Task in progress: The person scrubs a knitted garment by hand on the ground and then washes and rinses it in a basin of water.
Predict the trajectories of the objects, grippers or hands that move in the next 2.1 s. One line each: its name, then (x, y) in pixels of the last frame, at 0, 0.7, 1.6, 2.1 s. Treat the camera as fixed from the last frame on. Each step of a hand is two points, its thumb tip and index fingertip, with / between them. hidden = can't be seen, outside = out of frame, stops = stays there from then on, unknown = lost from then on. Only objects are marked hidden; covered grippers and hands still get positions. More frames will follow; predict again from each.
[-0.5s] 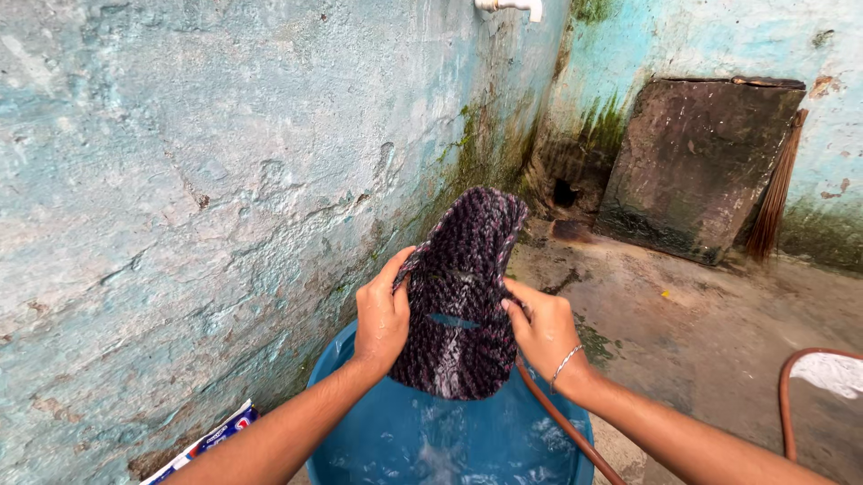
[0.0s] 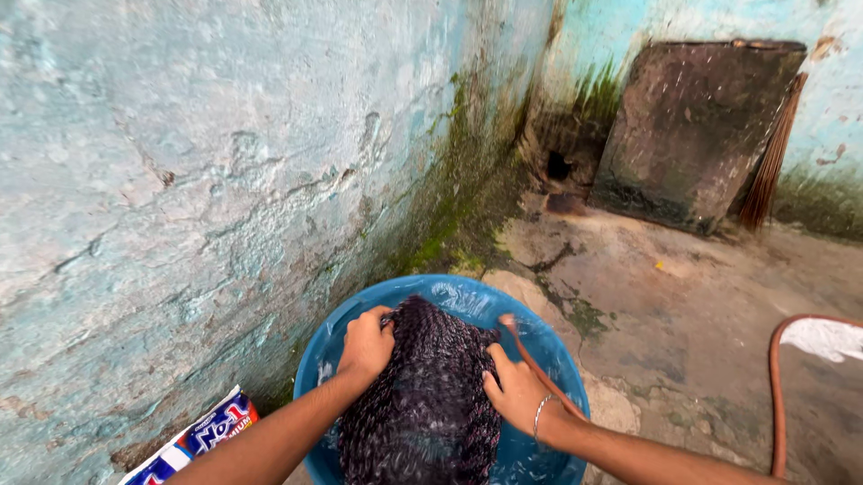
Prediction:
dark purple knitted garment: (421, 397) (428, 423) (410, 409) (423, 320)
left hand: (389, 322)/(391, 310) (395, 366)/(379, 351) (401, 318)/(391, 310) (444, 244)/(441, 234)
right hand: (485, 376)/(490, 354) (481, 427)/(497, 402) (491, 429)/(499, 412) (490, 302)/(511, 277)

